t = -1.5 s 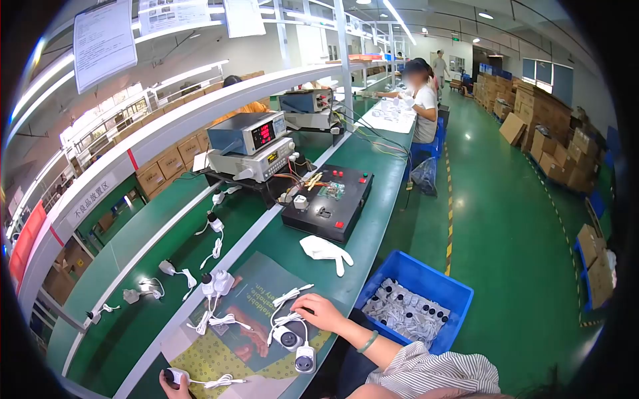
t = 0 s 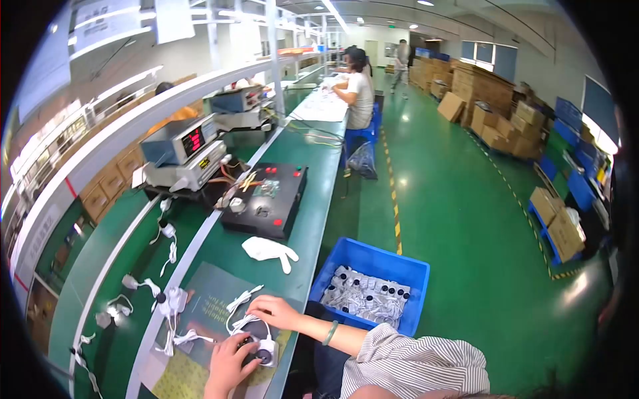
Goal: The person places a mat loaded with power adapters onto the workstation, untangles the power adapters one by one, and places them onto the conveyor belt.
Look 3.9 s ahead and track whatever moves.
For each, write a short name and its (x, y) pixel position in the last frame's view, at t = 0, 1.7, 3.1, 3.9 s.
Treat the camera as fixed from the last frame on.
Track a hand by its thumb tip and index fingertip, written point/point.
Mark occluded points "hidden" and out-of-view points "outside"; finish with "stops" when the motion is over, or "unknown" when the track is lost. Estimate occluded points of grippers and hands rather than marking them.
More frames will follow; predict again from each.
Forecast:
white power adapter with black cap: (247, 344) hidden (96, 371) (96, 371)
white power adapter with black cap: (266, 353) (236, 332) hidden (152, 370)
left hand: (260, 365)/(254, 346) outside (157, 392)/(145, 392) (164, 366)/(144, 361)
right hand: (253, 313)/(250, 312) (255, 352)/(236, 343) (257, 340)/(252, 337) (259, 346)/(255, 344)

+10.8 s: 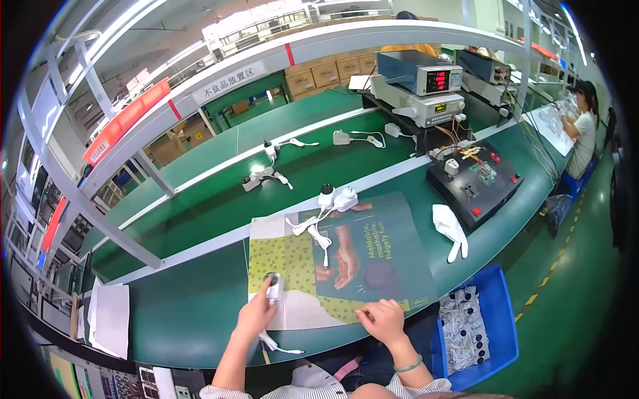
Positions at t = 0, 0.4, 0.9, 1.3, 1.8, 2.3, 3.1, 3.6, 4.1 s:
white power adapter with black cap: (274, 287) (273, 257) (226, 188) stops
white power adapter with black cap: (326, 196) (326, 196) (326, 196) (330, 190) (322, 224) (334, 244) (334, 244) (339, 243) (339, 265)
white power adapter: (345, 199) (345, 199) (345, 199) (347, 197) (339, 231) (259, 262) (235, 245) (200, 185) (200, 185)
left hand: (275, 307)/(269, 279) (278, 278)/(280, 253) (282, 208)/(278, 187) (350, 208)/(343, 186) (340, 242)/(335, 220) (253, 264)/(255, 245) (238, 257)/(226, 240) (342, 264)/(337, 237) (314, 266)/(315, 245)

